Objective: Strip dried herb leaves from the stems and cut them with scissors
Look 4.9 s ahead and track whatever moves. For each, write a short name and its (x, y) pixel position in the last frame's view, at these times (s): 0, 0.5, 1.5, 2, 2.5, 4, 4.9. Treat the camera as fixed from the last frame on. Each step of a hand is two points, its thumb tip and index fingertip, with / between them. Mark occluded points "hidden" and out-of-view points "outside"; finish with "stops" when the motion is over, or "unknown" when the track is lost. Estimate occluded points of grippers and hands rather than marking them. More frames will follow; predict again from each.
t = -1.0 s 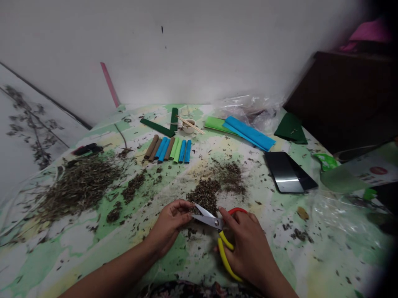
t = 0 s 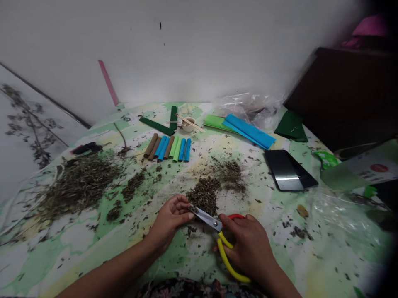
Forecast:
left hand: (195, 214)/(187, 203) (198, 221)/(191, 206) (195, 218)/(189, 195) (195, 215)/(189, 198) (196, 219)/(190, 202) (194, 212)/(190, 197) (196, 214)/(189, 201)
right hand: (219, 240)/(218, 219) (218, 241)/(216, 215) (219, 242)/(218, 210) (217, 241)/(217, 214) (216, 243)/(216, 211) (218, 239)/(218, 208) (216, 242)/(218, 216)

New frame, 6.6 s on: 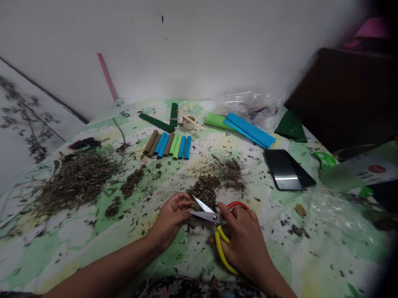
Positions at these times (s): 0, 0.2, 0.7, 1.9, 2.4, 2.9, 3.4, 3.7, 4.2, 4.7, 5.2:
scissors with red and yellow handles: (221, 223) (220, 225) (219, 226) (218, 226) (220, 222) (244, 192) (247, 187) (248, 188) (248, 184) (244, 187) (243, 191)
left hand: (196, 213)/(189, 198) (196, 216)/(190, 200) (196, 214)/(189, 200) (195, 214)/(188, 205) (194, 206)/(187, 201) (191, 192)/(191, 189) (207, 191)/(212, 180) (199, 202)/(207, 187) (197, 188)/(201, 184) (207, 211)/(211, 199) (203, 194)/(201, 195)
right hand: (217, 235)/(218, 204) (217, 236)/(217, 205) (214, 239)/(216, 213) (215, 236)/(215, 208) (217, 232)/(217, 209) (242, 201)/(246, 182) (245, 196)/(247, 180) (247, 194)/(249, 176) (244, 194)/(248, 181) (243, 194)/(246, 185) (244, 199)/(243, 189)

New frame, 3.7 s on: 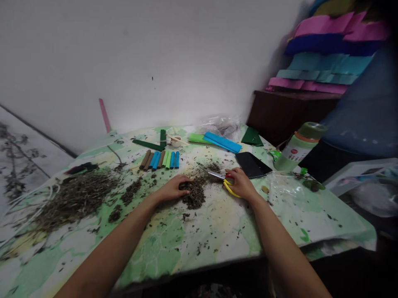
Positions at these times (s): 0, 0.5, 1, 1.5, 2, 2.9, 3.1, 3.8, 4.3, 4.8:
small bunch of dried herb leaves: hidden hidden hidden hidden (197, 187) (188, 188) (189, 187) (188, 187) (189, 184) (187, 183)
left hand: (190, 192)/(195, 181) (187, 182)/(190, 180) (196, 196)/(198, 189) (191, 183)/(190, 187) (195, 186)/(194, 184) (187, 185)/(185, 184) (189, 186)/(189, 184) (189, 186)/(186, 185) (188, 182)/(188, 184) (186, 181)/(188, 186)
right hand: (225, 183)/(225, 170) (223, 184)/(225, 174) (222, 184)/(224, 178) (224, 187)/(222, 181) (201, 186)/(200, 188) (190, 188)/(193, 191) (190, 187)/(192, 193) (190, 188)/(191, 189) (192, 182)/(194, 189) (193, 181)/(198, 190)

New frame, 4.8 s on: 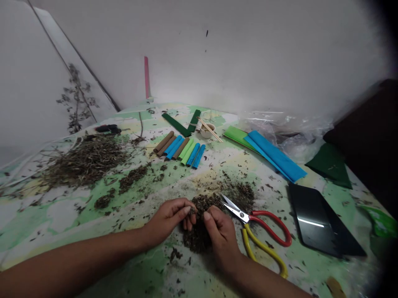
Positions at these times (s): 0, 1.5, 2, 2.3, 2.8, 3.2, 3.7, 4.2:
small bunch of dried herb leaves: (195, 211) (199, 217) (197, 217) (197, 219) (196, 217) (197, 217) (197, 218) (198, 220)
left hand: (194, 209)/(196, 214) (197, 217)/(196, 218) (197, 219)/(195, 221) (198, 220)/(194, 221) (198, 213)/(193, 216) (198, 215)/(194, 218) (197, 218)/(195, 217) (196, 222)/(193, 220)
right hand: (205, 214)/(207, 231) (204, 214)/(203, 223) (202, 215)/(201, 222) (197, 219)/(201, 228) (201, 218)/(198, 219) (201, 216)/(199, 223) (200, 218)/(201, 228) (205, 216)/(207, 229)

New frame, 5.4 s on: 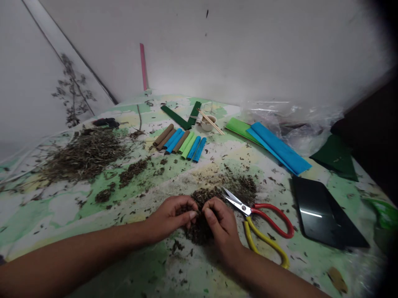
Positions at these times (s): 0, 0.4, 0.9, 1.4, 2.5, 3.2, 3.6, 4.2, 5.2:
scissors with red and yellow handles: (256, 219) (256, 219) (256, 219) (256, 219) (254, 217) (258, 236) (250, 256) (214, 241) (214, 255)
small bunch of dried herb leaves: (200, 213) (199, 213) (197, 214) (196, 217) hidden (137, 202) (179, 206) (184, 214) (184, 217)
left hand: (198, 214)/(196, 215) (199, 214)/(195, 216) (197, 214)/(192, 218) (195, 219)/(197, 214) (109, 206)/(116, 188) (134, 197)/(143, 189) (178, 200)/(181, 199) (184, 216)/(183, 207) (185, 225)/(182, 215)
right hand: (205, 209)/(206, 220) (204, 210)/(206, 220) (202, 213)/(204, 223) (200, 214)/(201, 227) (256, 241)/(264, 225) (269, 255)/(272, 237) (247, 268)/(245, 233) (215, 261)/(213, 218) (215, 272)/(211, 238)

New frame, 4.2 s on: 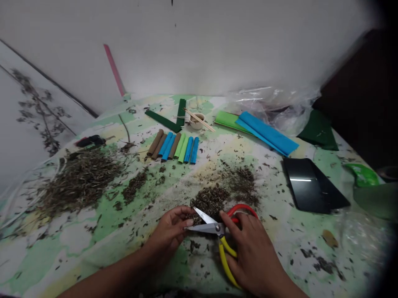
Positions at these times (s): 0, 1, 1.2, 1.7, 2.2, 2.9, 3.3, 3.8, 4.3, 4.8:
scissors with red and yellow handles: (226, 234) (227, 245) (228, 239) (227, 243) (227, 246) (229, 242) (230, 240) (228, 243) (229, 241) (230, 240)
left hand: (195, 221)/(192, 212) (197, 229)/(193, 220) (197, 224)/(194, 216) (199, 230)/(194, 222) (197, 233)/(193, 220) (198, 227)/(194, 218) (198, 228)/(193, 217) (202, 232)/(196, 220) (199, 226)/(194, 216) (198, 222)/(194, 215)
right hand: (229, 250)/(221, 215) (232, 259)/(222, 232) (231, 255)/(224, 225) (230, 259)/(220, 220) (232, 261)/(221, 225) (231, 257)/(224, 225) (230, 256)/(224, 218) (229, 257)/(222, 220) (229, 258)/(224, 225) (232, 254)/(224, 218)

